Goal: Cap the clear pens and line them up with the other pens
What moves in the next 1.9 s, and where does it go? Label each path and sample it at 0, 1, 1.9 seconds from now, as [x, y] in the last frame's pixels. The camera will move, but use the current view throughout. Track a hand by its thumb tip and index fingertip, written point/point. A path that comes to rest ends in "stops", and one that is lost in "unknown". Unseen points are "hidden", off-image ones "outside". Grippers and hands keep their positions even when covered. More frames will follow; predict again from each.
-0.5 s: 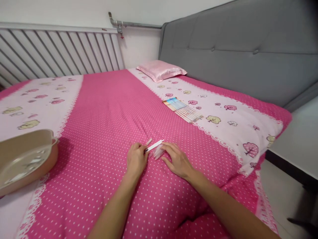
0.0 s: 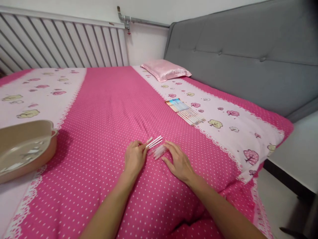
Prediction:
thin white pen: [156, 145] [181, 144] [185, 144]
left hand: [148, 147]/[148, 149] [160, 152]/[159, 150] [157, 151]/[157, 153]
right hand: [164, 157]/[163, 145] [185, 141]/[180, 145] [188, 141]/[186, 140]

